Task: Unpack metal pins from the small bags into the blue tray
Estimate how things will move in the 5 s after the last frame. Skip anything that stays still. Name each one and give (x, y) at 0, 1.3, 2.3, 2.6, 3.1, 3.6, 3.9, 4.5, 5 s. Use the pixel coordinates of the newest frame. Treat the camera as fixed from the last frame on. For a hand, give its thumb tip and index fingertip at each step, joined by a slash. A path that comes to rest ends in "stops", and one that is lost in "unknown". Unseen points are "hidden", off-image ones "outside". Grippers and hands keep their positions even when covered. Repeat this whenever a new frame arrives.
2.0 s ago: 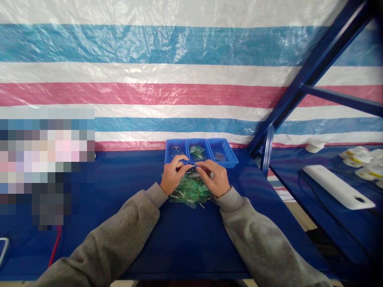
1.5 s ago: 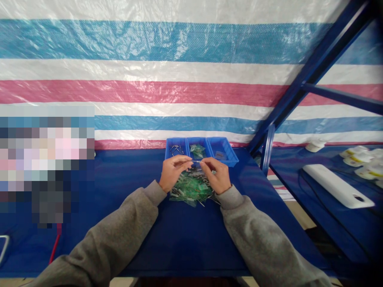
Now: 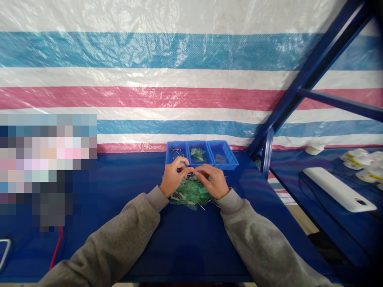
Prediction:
thin metal pin: (194, 170) (195, 165) (194, 168) (179, 149) hidden hidden hidden hidden hidden
small clear green plastic bag: hidden hidden hidden hidden hidden hidden (184, 171) (200, 167) (197, 168)
left hand: (194, 169)/(189, 166) (190, 165)/(193, 166) (192, 168)/(191, 170) (174, 154)/(177, 151) (176, 158)/(180, 157) (179, 176)/(173, 176) (181, 170)/(180, 172) (200, 167)/(201, 167) (193, 162)/(194, 164)
right hand: (196, 173)/(194, 174) (201, 168)/(198, 168) (199, 170)/(195, 174) (200, 169)/(197, 173) (194, 177)/(193, 178) (196, 172)/(195, 175) (199, 169)/(196, 169) (203, 166)/(204, 170) (203, 170)/(198, 165)

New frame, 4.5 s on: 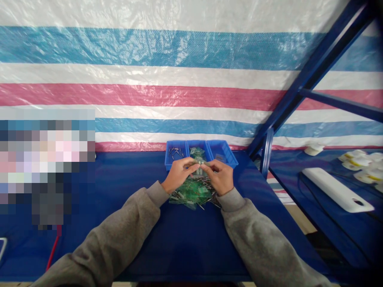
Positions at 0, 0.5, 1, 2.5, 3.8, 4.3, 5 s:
left hand: (200, 166)/(200, 167) (193, 161)/(194, 163) (195, 164)/(194, 162) (197, 164)/(197, 166) (199, 166)/(199, 163) (194, 162)/(193, 159) (194, 162)/(190, 157)
right hand: (203, 166)/(204, 170) (202, 169)/(198, 165) (204, 167)/(201, 158) (203, 167)/(202, 165) (203, 167)/(203, 167) (206, 168)/(200, 162) (208, 167)/(202, 160)

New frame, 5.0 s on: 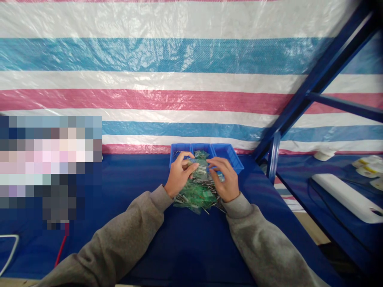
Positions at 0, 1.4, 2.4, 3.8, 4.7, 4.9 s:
small clear green plastic bag: (202, 169) (204, 167) (203, 163) (202, 166) (205, 163) (202, 157)
left hand: (199, 166)/(195, 160) (202, 169)/(202, 170) (203, 170)/(199, 159) (196, 161)/(198, 166) (189, 155)/(191, 163) (189, 155)/(191, 163)
right hand: (213, 170)/(207, 164) (209, 169)/(208, 163) (210, 169)/(210, 161) (210, 169)/(207, 170) (208, 168)/(210, 173) (211, 165)/(211, 158)

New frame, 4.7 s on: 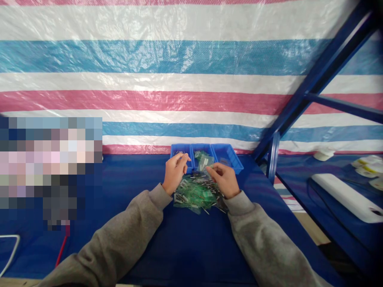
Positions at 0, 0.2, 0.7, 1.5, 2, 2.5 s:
left hand: (189, 155)/(191, 163) (189, 155)/(191, 163) (193, 160)/(193, 166) (196, 164)/(196, 165) (199, 165)/(198, 173) (202, 170)/(201, 172)
right hand: (208, 168)/(210, 173) (211, 165)/(211, 158) (201, 179)/(200, 179) (203, 174)/(202, 175) (207, 170)/(205, 170) (209, 168)/(207, 170)

